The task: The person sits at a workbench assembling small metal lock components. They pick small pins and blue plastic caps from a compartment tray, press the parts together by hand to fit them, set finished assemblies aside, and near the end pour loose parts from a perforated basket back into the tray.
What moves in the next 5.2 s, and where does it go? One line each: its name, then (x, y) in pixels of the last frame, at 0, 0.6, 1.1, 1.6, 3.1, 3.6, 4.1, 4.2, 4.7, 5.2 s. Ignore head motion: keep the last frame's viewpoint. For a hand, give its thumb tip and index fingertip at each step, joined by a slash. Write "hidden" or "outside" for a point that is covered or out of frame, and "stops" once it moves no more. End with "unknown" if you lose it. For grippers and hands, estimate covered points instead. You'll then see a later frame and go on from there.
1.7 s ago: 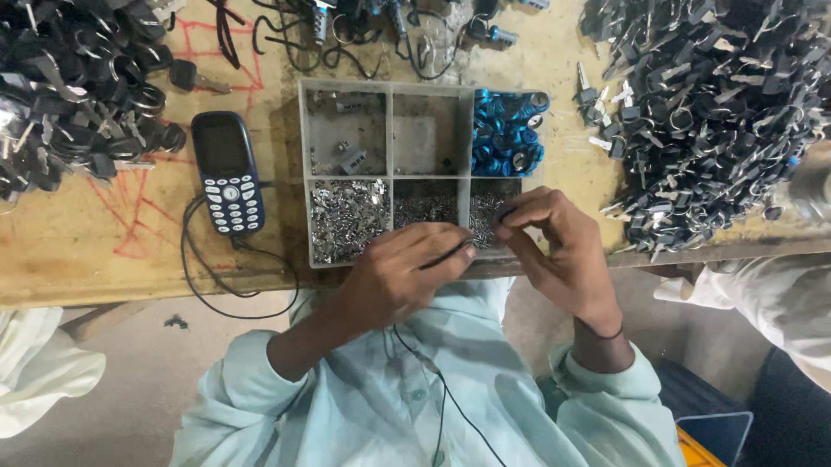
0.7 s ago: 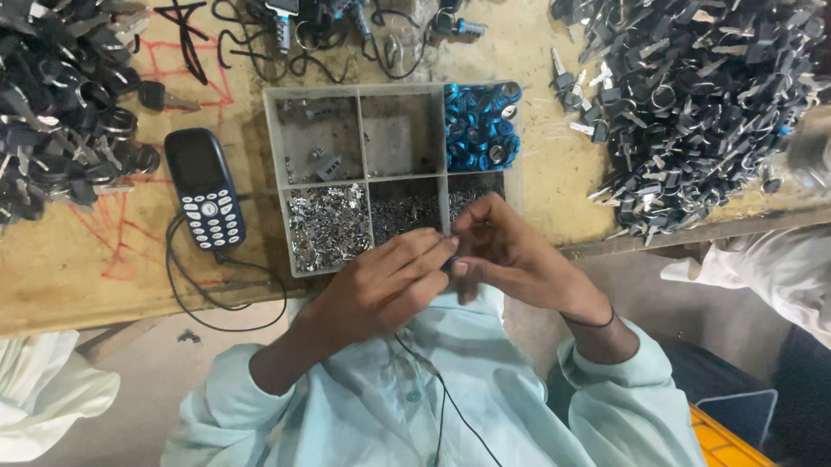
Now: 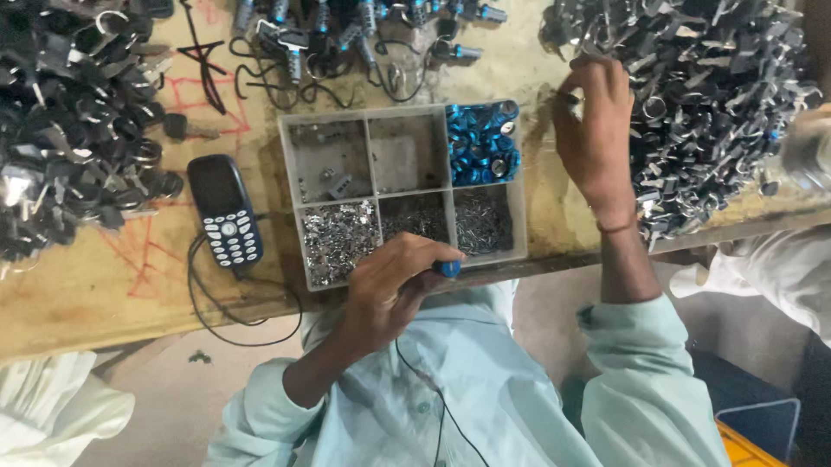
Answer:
grey lock cylinder: (436, 269) hidden hidden hidden (541, 167) stops
pair of black-headed keys on a ring: (575, 101) (514, 214) (473, 290) hidden (553, 194) stops
blue lock cap: (449, 269) hidden hidden hidden (542, 179) stops
left hand: (446, 273)/(453, 252) (437, 285)/(441, 263) (461, 317)/(451, 303) (346, 260)/(336, 254) (375, 266)/(371, 254) (364, 265)/(367, 253) (361, 260)/(363, 246) (357, 259)/(358, 242) (365, 257)/(368, 246) (388, 254)/(391, 244)
right hand: (548, 106)/(565, 85) (508, 290)/(470, 255) (503, 321)/(457, 281) (518, 170)/(515, 148) unknown

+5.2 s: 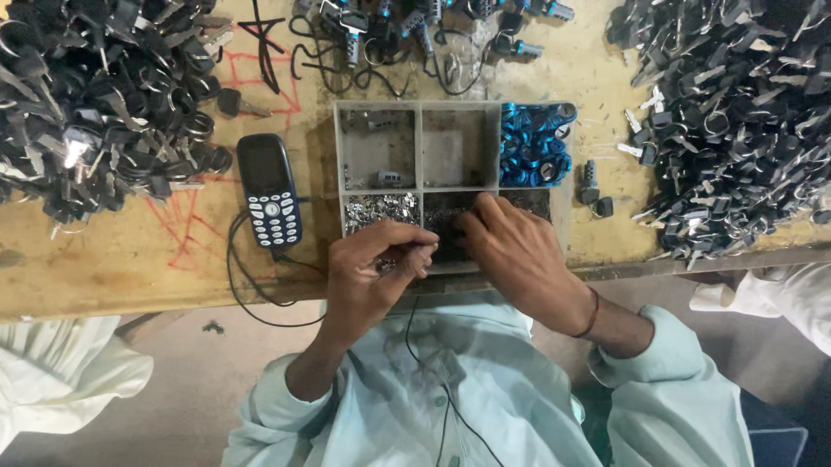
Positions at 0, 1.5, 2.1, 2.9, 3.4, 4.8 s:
grey lock cylinder: (390, 176) (390, 176) (390, 176) (390, 176) (424, 177) (473, 278)
left hand: (425, 249)/(429, 239) (453, 270)/(451, 262) (466, 270)/(473, 261) (454, 291)/(459, 281) (426, 274)/(430, 270) (464, 285)/(466, 271)
right hand: (466, 244)/(473, 232) (526, 240)/(537, 228) (488, 274)/(496, 266) (481, 271)/(478, 258) (427, 204)/(410, 166) (564, 172)/(575, 167)

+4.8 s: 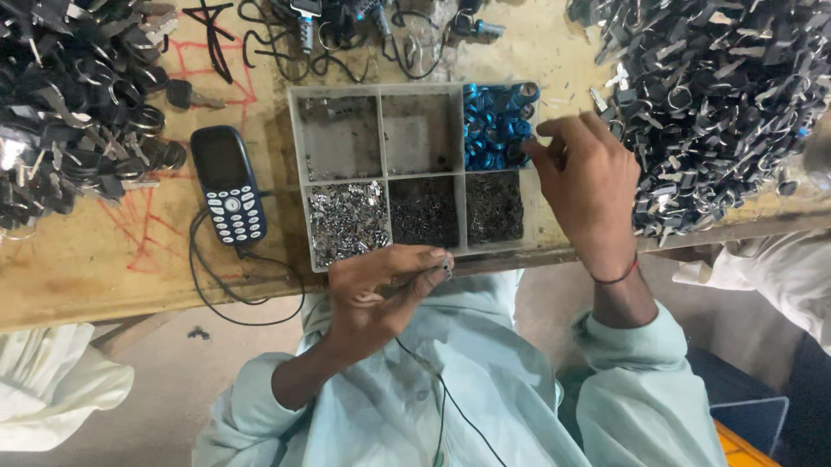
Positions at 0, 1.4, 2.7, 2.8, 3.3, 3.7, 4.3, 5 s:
grey lock cylinder: (558, 154) (558, 154) (558, 154) (558, 154) (592, 233) (448, 208) hidden hidden
grey lock cylinder: (445, 265) (450, 254) (460, 266) (466, 264) (459, 264) (450, 262) (396, 235) hidden
pair of black-headed keys on a ring: (568, 182) (568, 182) (568, 182) (568, 182) (595, 197) (488, 243) (426, 245) hidden
blue lock cap: (558, 167) (558, 167) (558, 167) (558, 167) (507, 193) (462, 216) hidden hidden
blue lock cap: hidden (535, 142) hidden hidden (470, 265) (462, 260) (407, 231) hidden
left hand: (437, 272)/(438, 258) (425, 279)/(447, 260) (450, 286)/(458, 257) (453, 289)/(464, 263) (458, 269)/(471, 245) (447, 270)/(456, 247) (424, 277)/(423, 256) (363, 242)/(350, 237)
right hand: (534, 154)/(543, 147) (533, 141)/(543, 133) (457, 268)/(468, 246) (462, 283)/(464, 243) (581, 206)/(599, 187) (479, 269)/(516, 246) (431, 299)/(444, 239) (449, 244)/(438, 226)

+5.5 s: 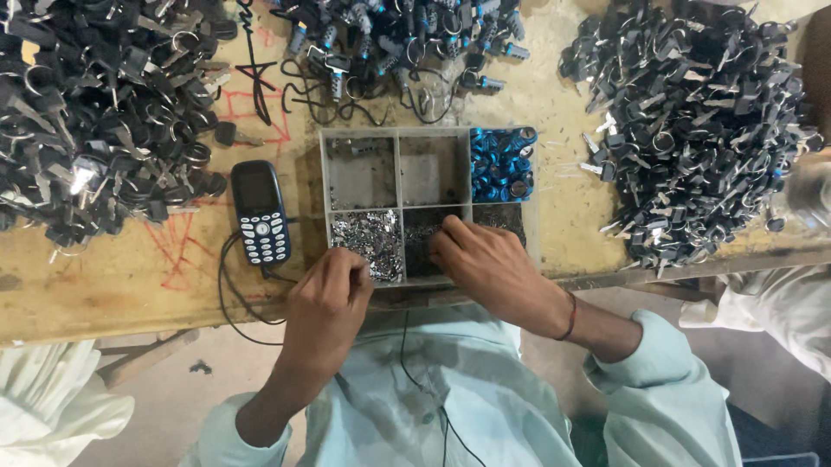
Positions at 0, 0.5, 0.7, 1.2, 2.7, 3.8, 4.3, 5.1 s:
left hand: (367, 269)/(358, 263) (371, 270)/(363, 260) (381, 273)/(379, 251) (422, 268)/(424, 255) (438, 284)/(438, 275) (458, 294)/(454, 285) (453, 290)/(459, 283) (443, 305)/(443, 298)
right hand: (439, 264)/(445, 251) (446, 265)/(446, 253) (454, 260)/(454, 253) (469, 263)/(468, 263) (477, 275)/(479, 267) (510, 262)/(509, 250) (473, 294)/(482, 283) (472, 299)/(473, 274)

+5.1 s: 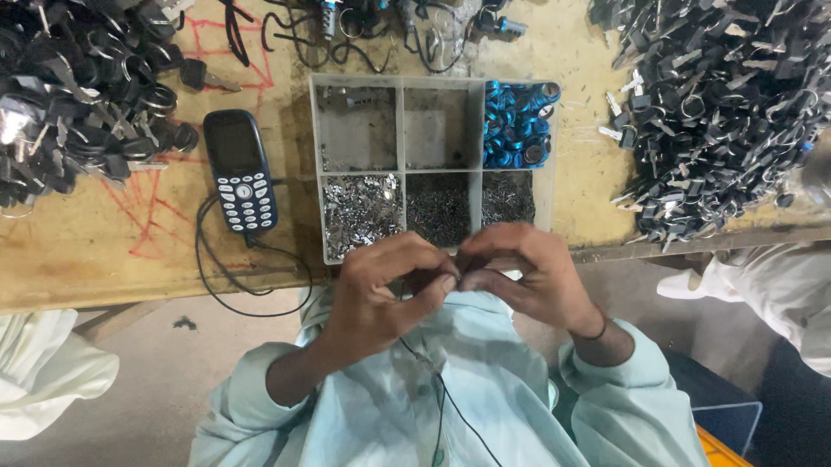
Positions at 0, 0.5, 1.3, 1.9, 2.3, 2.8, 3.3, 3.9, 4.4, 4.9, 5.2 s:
grey lock cylinder: (362, 97) (362, 97) (361, 97) (459, 242) (452, 253) (453, 255) (455, 257) (468, 236) (476, 251) (449, 246) (451, 234)
blue lock cap: hidden hidden hidden hidden hidden hidden hidden (491, 230) (471, 249) (453, 245) (459, 235)
left hand: (445, 277)/(445, 269) (439, 260)/(443, 257) (429, 266)/(430, 262) (441, 255)/(439, 256) (442, 262)/(433, 263) (432, 271)/(432, 249) (429, 260)/(436, 245) (445, 259)/(461, 243) (453, 276)/(465, 260) (431, 245)/(428, 231) (433, 232)/(426, 213)
right hand: (475, 270)/(479, 245) (523, 142)/(525, 124) (387, 135)/(381, 119) (480, 244)/(451, 213) (481, 253)/(456, 234) (453, 279)/(459, 234) (508, 157)/(515, 145) (510, 225)/(496, 204) (487, 257)/(486, 245) (578, 398)/(570, 362) outside

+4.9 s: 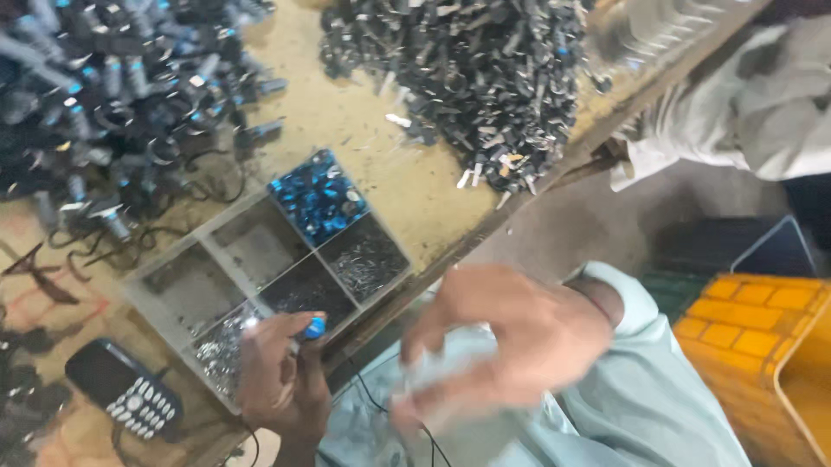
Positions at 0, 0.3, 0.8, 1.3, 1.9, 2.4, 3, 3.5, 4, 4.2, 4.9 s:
grey lock cylinder: (306, 332) (311, 316) (300, 321) (322, 329) (326, 324) (339, 337) (377, 244) (402, 182) stops
pair of black-headed keys on a ring: (418, 131) (418, 131) (418, 131) (418, 131) (406, 114) (361, 325) (402, 251) (431, 199) stops
blue lock cap: (314, 327) (320, 311) (308, 316) (331, 326) (335, 321) (348, 333) (387, 244) (414, 185) stops
left hand: (319, 328)/(307, 319) (318, 314)/(305, 302) (308, 322)/(294, 308) (326, 332)/(316, 318) (326, 330)/(318, 313) (327, 345)/(324, 325) (330, 361)/(293, 330) (254, 368)/(243, 364) (269, 373)/(248, 368) (307, 334)/(303, 322) (335, 324)/(334, 312)
right hand: (453, 403)/(428, 376) outside/(595, 462) outside/(602, 443) (496, 255)/(481, 257) (403, 147)/(407, 132) (369, 327)/(338, 298) (417, 313)/(353, 255) (330, 317)/(318, 303) (333, 322)/(319, 307) (343, 307)/(333, 299) (359, 317)/(350, 309)

